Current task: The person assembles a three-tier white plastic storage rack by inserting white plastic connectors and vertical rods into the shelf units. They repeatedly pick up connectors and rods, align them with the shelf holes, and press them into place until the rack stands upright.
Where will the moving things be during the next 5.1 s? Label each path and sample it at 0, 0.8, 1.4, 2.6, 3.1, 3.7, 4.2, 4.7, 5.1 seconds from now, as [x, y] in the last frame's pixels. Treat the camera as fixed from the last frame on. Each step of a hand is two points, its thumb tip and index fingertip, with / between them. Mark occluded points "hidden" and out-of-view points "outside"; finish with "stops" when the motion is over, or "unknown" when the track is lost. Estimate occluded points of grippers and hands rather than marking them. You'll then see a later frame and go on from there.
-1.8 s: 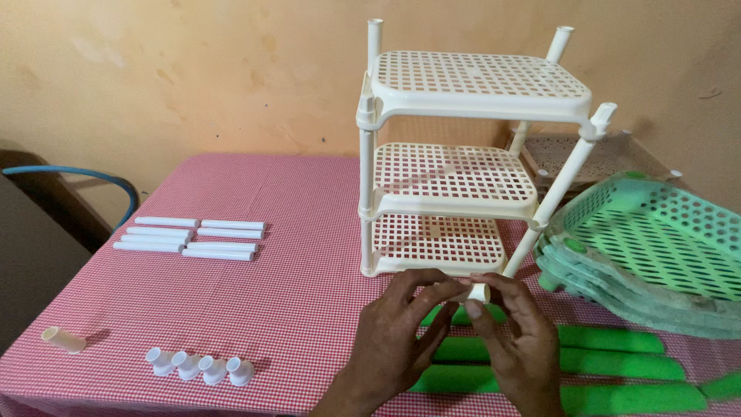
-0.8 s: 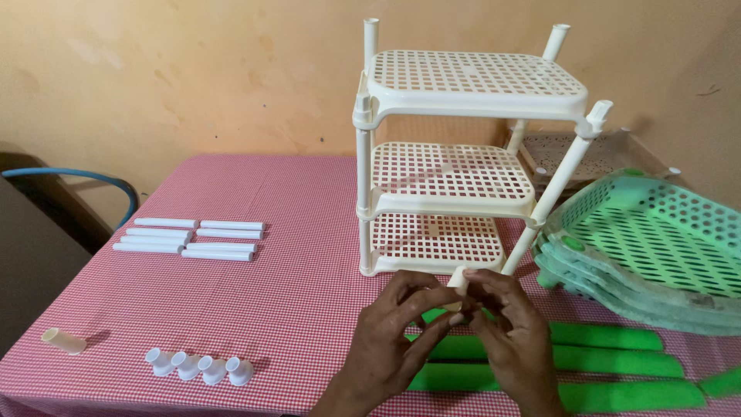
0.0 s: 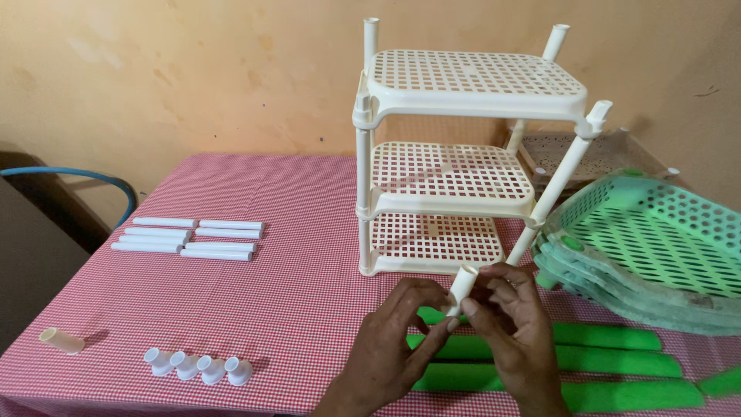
cream plastic tube connector: [462, 288] [442, 303] [437, 286] [372, 42] [369, 51] [367, 59] [367, 70] stops
left hand: [454, 326]/[447, 299] [444, 323]/[439, 291] [437, 315]/[440, 279] [365, 64]/outside [365, 67]/[366, 15] [361, 79]/[366, 20] [363, 87]/[363, 34] [368, 102]/[359, 28] [395, 113]/[387, 37]
right hand: [467, 305]/[480, 271] [443, 324]/[446, 294] [451, 306]/[448, 288] [377, 44]/[380, 15] [371, 45]/[378, 27] [390, 48]/[385, 39] [388, 45]/[383, 45] [393, 92]/[383, 38] [395, 128]/[399, 54]

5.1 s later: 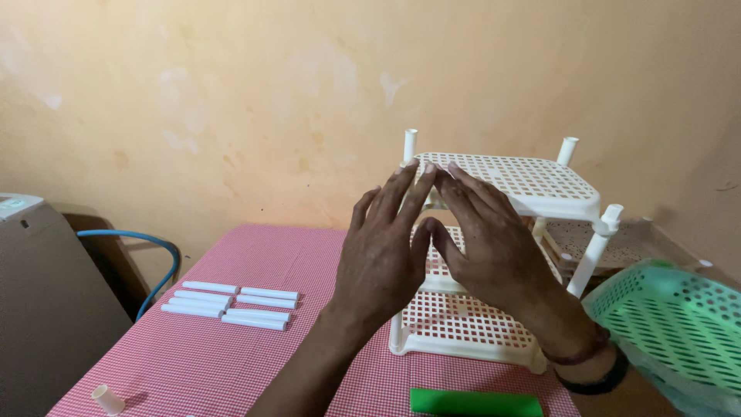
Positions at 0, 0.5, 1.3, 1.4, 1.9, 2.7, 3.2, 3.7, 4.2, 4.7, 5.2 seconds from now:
cream plastic tube connector: [108, 400] [108, 400] [108, 400] [108, 400] [108, 400] [108, 400] [106, 402] [103, 404] [293, 383] [453, 407] [471, 398]
left hand: [434, 224]/[429, 168] [469, 373]/[460, 314] outside/[445, 375] outside/[427, 376] outside outside outside/[86, 387] outside/[86, 399] [287, 411]/[275, 374] outside/[447, 395] [457, 411]/[446, 381]
right hand: [432, 233]/[437, 176] [483, 382]/[498, 319] outside/[477, 376] outside/[459, 375] outside/[283, 402] outside [76, 415]/[80, 379] outside/[83, 396] [286, 406]/[285, 373] outside/[469, 388] outside/[496, 395]

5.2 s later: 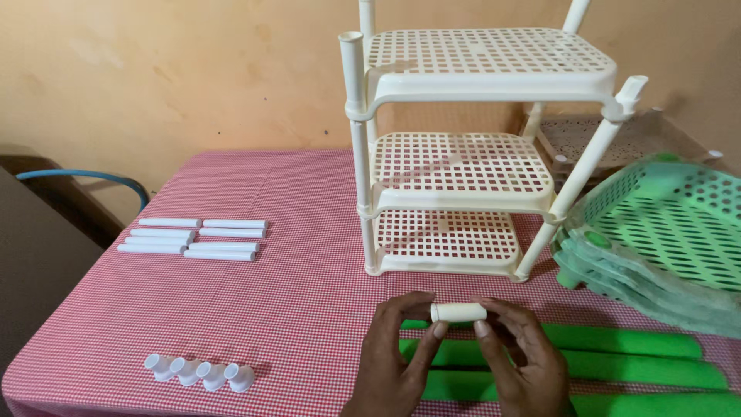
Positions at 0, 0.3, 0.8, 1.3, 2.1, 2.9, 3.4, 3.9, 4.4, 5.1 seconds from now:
left hand: [443, 328]/[431, 299] [434, 323]/[434, 299] [429, 325]/[424, 297] [430, 327]/[433, 302] [442, 320]/[436, 289] [452, 337]/[450, 303] [446, 343]/[456, 329] [454, 340]/[456, 313] [445, 339]/[441, 304] [434, 331]/[440, 300]
right hand: [483, 329]/[484, 306] [483, 325]/[484, 298] [480, 328]/[484, 301] [478, 328]/[476, 304] [456, 347]/[461, 333] [475, 337]/[473, 306] [476, 335]/[473, 325] [470, 337]/[488, 305] [481, 332]/[477, 307] [482, 339]/[476, 318]

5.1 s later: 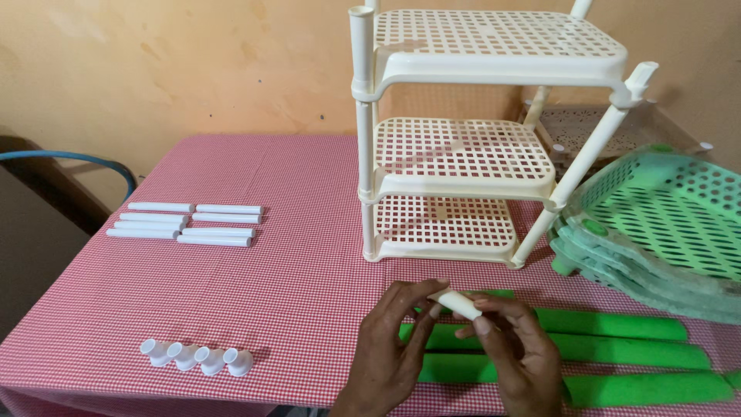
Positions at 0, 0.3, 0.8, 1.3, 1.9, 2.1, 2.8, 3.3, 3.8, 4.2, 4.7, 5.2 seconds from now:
cream plastic tube connector: [456, 302] [455, 304] [458, 300] [466, 296] [472, 295] [471, 300] [474, 314] [464, 296] [516, 291] [612, 238] [681, 3] [645, 19]
left hand: [436, 313]/[444, 283] [450, 314]/[452, 274] [454, 320]/[456, 284] [444, 332]/[473, 296] [456, 335]/[477, 311] [460, 329]/[465, 294] [471, 323]/[469, 299] [468, 318]/[467, 285] [520, 318]/[515, 276] [624, 259]/[620, 222] [687, 8]/outside [652, 19]/outside
right hand: [481, 321]/[476, 301] [467, 329]/[469, 309] [476, 318]/[465, 298] [488, 315]/[477, 295] [480, 322]/[486, 301] [473, 323]/[489, 293] [478, 334]/[480, 297] [477, 329]/[475, 311] [515, 326]/[528, 295] [603, 276]/[629, 238] [682, 42]/outside [647, 46]/outside

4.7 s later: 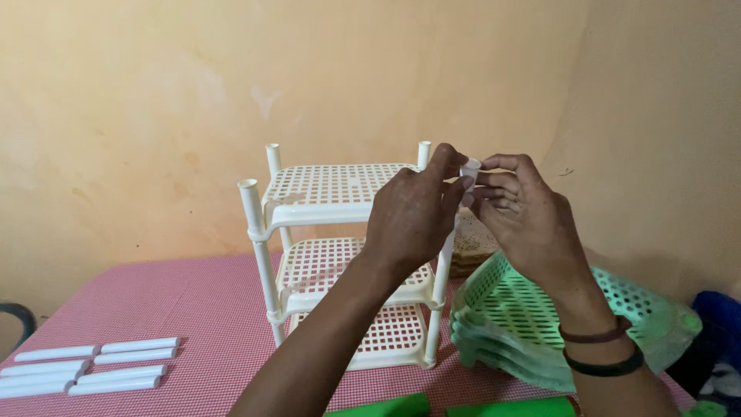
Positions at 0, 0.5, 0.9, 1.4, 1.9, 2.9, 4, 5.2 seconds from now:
cream plastic tube connector: [469, 174] [460, 177] [463, 187] [461, 191] [466, 192] [457, 195] [454, 203] [454, 203]
left hand: [468, 180]/[457, 165] [459, 180]/[449, 167] [464, 183]/[451, 179] [413, 250]/[394, 205] [270, 229]/[276, 221] [275, 248]/[251, 224] outside/[315, 370] [355, 293]/[328, 239]
right hand: [473, 198]/[483, 167] [462, 196]/[473, 161] [465, 204]/[467, 171] [462, 224]/[471, 188] [471, 215]/[461, 212] [454, 234]/[458, 212] outside/[425, 355] [378, 267]/[380, 221]

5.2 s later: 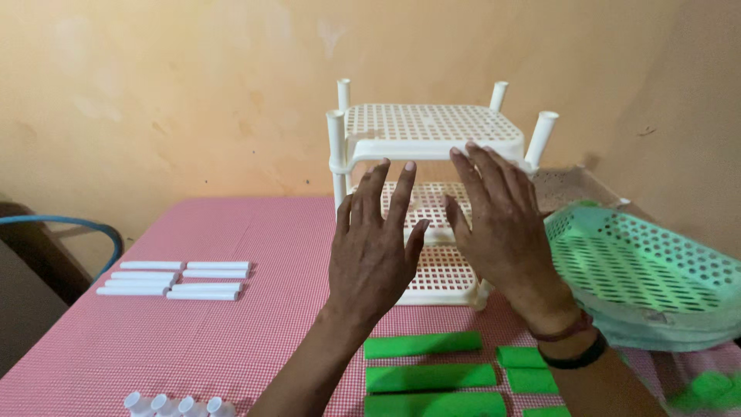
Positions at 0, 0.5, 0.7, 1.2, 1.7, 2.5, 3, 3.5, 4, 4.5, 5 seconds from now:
cream plastic tube connector: [336, 136] [326, 159] [326, 174] [325, 237] [319, 265] hidden hidden hidden hidden hidden hidden
cream plastic tube connector: [541, 137] [567, 158] [574, 171] hidden hidden hidden hidden [477, 314] [480, 313] [482, 322] [479, 320]
three-tier white plastic rack: [428, 208] [436, 198] [438, 194] [444, 194] [446, 203] [430, 221] [415, 223] [406, 222] stops
left hand: [425, 223]/[406, 165] [439, 203]/[421, 139] [445, 209]/[428, 149] [454, 265]/[439, 206] [454, 286]/[431, 233] [377, 260]/[319, 207] [371, 282]/[307, 226] [364, 295]/[309, 247] [374, 250]/[353, 212] [388, 255]/[363, 227] [391, 274]/[362, 230]
right hand: [448, 201]/[457, 152] [454, 235]/[468, 180] [464, 252]/[475, 197] [530, 182]/[580, 117] [543, 202]/[556, 159] [491, 243]/[527, 189] [461, 272]/[509, 218] [459, 292]/[482, 241] [450, 264]/[472, 210] [436, 269]/[453, 213] [445, 272]/[456, 220]

